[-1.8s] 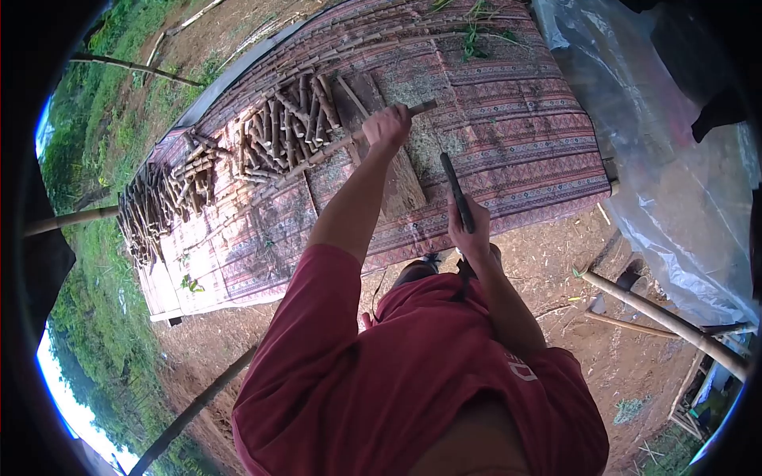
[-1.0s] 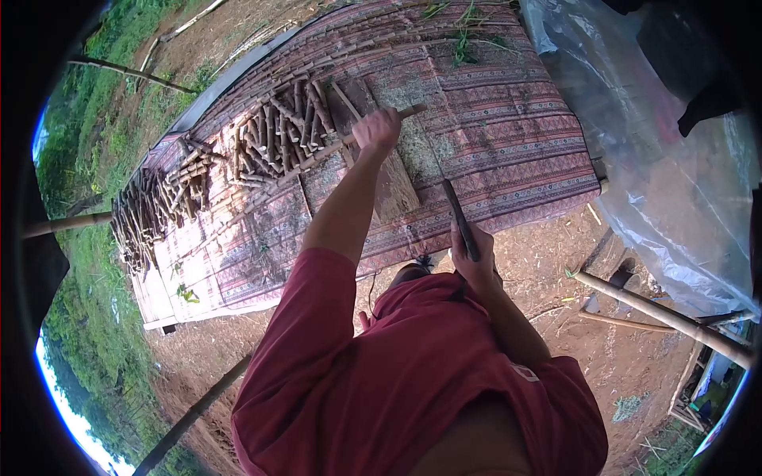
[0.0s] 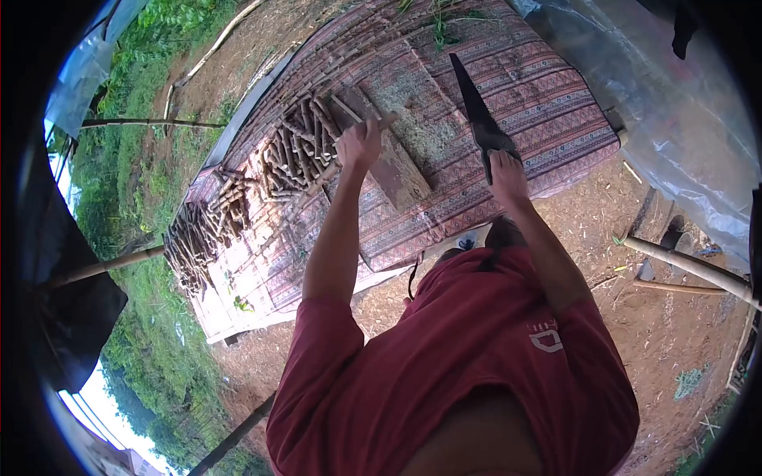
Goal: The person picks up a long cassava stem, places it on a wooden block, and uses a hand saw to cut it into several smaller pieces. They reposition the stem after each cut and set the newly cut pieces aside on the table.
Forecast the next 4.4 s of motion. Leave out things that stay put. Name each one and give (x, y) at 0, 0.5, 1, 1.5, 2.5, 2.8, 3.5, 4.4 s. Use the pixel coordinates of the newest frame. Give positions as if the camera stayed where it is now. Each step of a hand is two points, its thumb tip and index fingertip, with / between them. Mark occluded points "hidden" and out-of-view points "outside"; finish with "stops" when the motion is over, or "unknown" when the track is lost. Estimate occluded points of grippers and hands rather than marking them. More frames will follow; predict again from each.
long cassava stem: (314, 187) (325, 183) (318, 192) (329, 187) (304, 203) (301, 227) (318, 202) (334, 185)
left hand: (373, 119)/(372, 130) (371, 143)/(377, 158) (372, 143)/(377, 158) (418, 133)/(412, 138) (428, 132)/(393, 120) (373, 183)/(340, 165) (359, 183)/(356, 174) (372, 146)/(355, 142)
right hand: (484, 169)/(493, 155) (418, 133)/(406, 125) (405, 130)/(394, 139) (424, 109)/(425, 109) (413, 120)/(413, 121) (431, 124)/(430, 138) (474, 119)/(475, 116) (485, 161)/(497, 151)

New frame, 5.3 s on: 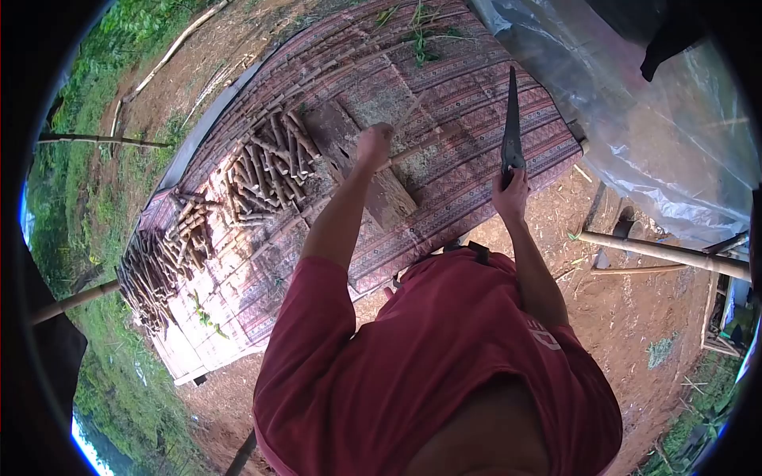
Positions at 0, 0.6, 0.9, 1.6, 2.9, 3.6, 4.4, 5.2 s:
black hand saw: (512, 134) (498, 136) (490, 137) (493, 129) (463, 145) (425, 182) (412, 189) (414, 198)
thin short measuring stick: (402, 120) (413, 133) (412, 139) (414, 138) (407, 140) stops
left hand: (391, 133)/(390, 129) (392, 143)/(393, 136) (391, 165)/(397, 154) (384, 165)/(388, 157) (384, 164)/(380, 159) (382, 166)/(376, 156) stops
right hand: (498, 176)/(510, 170) (489, 179)/(502, 172) (482, 178)/(495, 173) (486, 169)/(495, 166) (470, 186)/(476, 180) (440, 209)/(447, 212) (431, 220)/(440, 224) (430, 227)/(436, 241)

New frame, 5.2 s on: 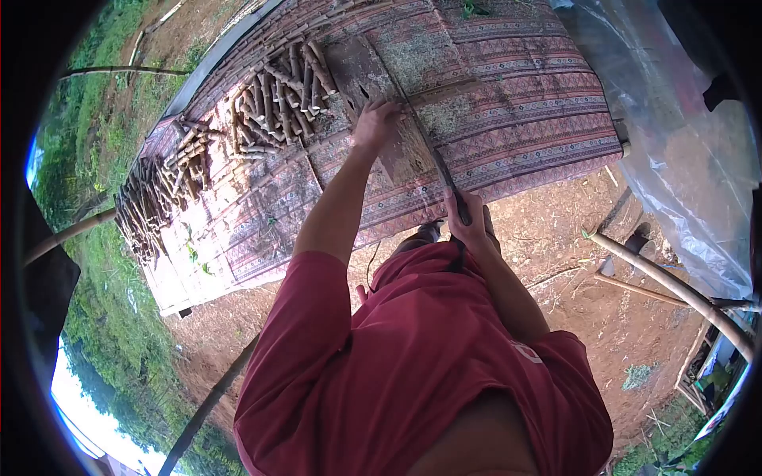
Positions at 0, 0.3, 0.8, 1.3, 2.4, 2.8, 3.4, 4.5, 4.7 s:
black hand saw: (435, 155) (433, 147) (438, 162) (459, 163) (458, 159) (458, 157) (442, 125) (439, 119) (441, 126)
long cassava stem: (331, 133) (332, 132) (327, 136) (334, 153) (317, 164) (324, 161) (318, 135) (321, 130) (321, 128)
thin short measuring stick: (438, 90) (440, 89) (437, 90) (441, 85) (344, 66) stops
left hand: (400, 114)/(397, 107) (400, 114)/(397, 105) (399, 112)/(396, 104) (419, 110)/(415, 101) (352, 96)/(329, 89) (396, 128)/(397, 111) (402, 103)/(403, 83) (403, 86)/(397, 81) (403, 87)/(397, 82)
right hand: (446, 191)/(450, 208) (443, 178)/(447, 196) (447, 192)/(451, 208) (468, 195)/(470, 210) (473, 194)/(476, 211) (471, 189)/(474, 206) (460, 158)/(466, 177) (453, 152)/(459, 172) (453, 161)/(460, 179)

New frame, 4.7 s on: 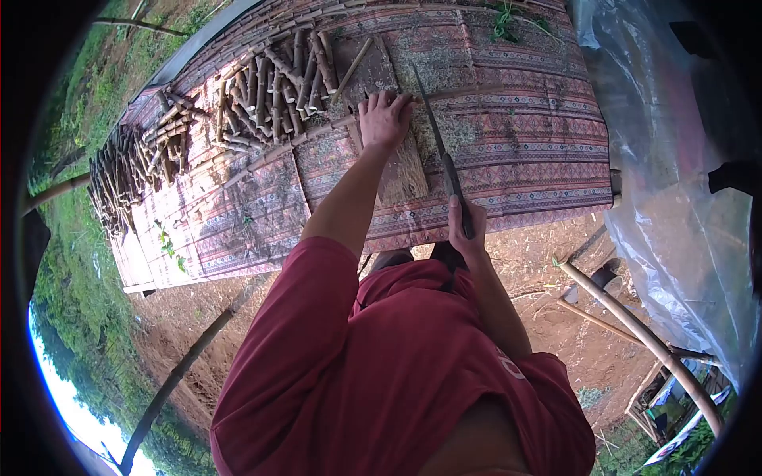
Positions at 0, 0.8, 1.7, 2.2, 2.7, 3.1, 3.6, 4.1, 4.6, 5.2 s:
black hand saw: (445, 157) (451, 174) (436, 132) (435, 135) (459, 155) (464, 150) (456, 151) (456, 165) (456, 179) (465, 186)
long cassava stem: (316, 132) (317, 128) (318, 130) (315, 131) (322, 145) (312, 148) (317, 158) (312, 151) (312, 149) (318, 146)
right hand: (451, 198)/(453, 215) (456, 211)/(456, 230) (439, 166)/(442, 186) (441, 174)/(443, 195) (463, 190)/(464, 205) (467, 186)/(467, 201) (466, 184)/(468, 201) (465, 199)/(468, 216) (465, 218)/(465, 233) (478, 224)/(476, 241)

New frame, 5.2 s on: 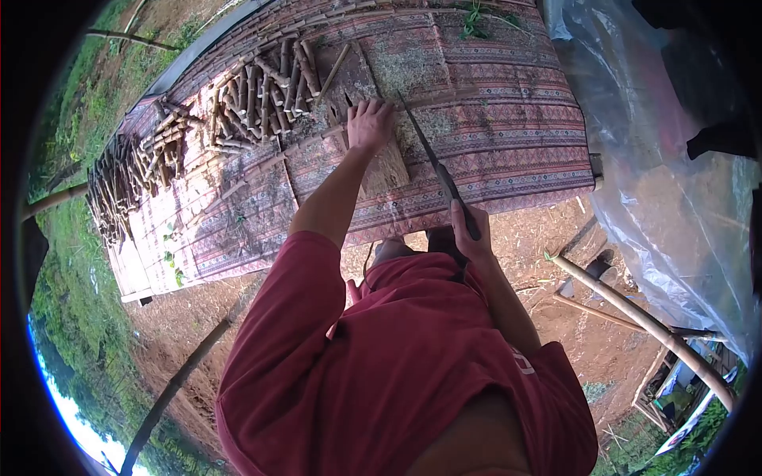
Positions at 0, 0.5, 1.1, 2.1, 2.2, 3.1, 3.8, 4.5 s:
black hand saw: (439, 169) (439, 173) (434, 155) (443, 155) (444, 149) (445, 140) (452, 130) (437, 134)
long cassava stem: (304, 144) (306, 147) (309, 148) (294, 130) (295, 130) (294, 135) (273, 168) (281, 162)
short cassava stem piece: hidden hidden hidden hidden hidden (443, 61) (431, 68) (419, 75)
left hand: (394, 114)/(389, 102) (393, 113)/(388, 102) (399, 112)/(396, 103) (394, 78)/(388, 75) (400, 83)/(395, 79) (398, 67)/(390, 64) (397, 75)/(389, 71) (384, 81)/(380, 73)
right hand: (454, 203)/(454, 221) (449, 208)/(450, 224) (445, 188)/(446, 204) (449, 193)/(449, 208) (450, 186)/(450, 203) (455, 177)/(455, 195) (471, 169)/(460, 196) (454, 167)/(447, 193)

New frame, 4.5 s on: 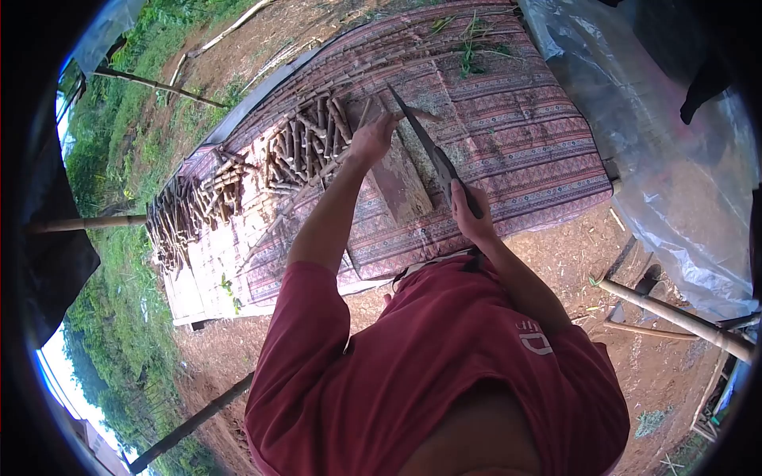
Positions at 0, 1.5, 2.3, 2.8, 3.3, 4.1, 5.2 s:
black hand saw: (437, 157) (520, 164) (527, 160) (514, 157) (500, 163) (505, 166) (515, 172)
long cassava stem: (314, 182) (350, 166) (350, 166) (350, 166) (331, 185) (328, 186) (355, 164)
short cassava stem piece: (421, 114) (422, 89) (435, 85) (435, 103) (434, 124) (433, 134) (434, 135)
left hand: (394, 123)/(391, 118) (450, 106)/(431, 110) (446, 109)/(431, 115) (409, 142)/(406, 141) (416, 139)/(411, 132) (412, 156)/(417, 144) (406, 157)/(412, 146)
right hand: (454, 182)/(454, 206) (527, 190)/(522, 207) (534, 189)/(531, 207) (522, 184)/(521, 200) (507, 189)/(505, 205) (508, 192)/(508, 206) (524, 196)/(524, 214)

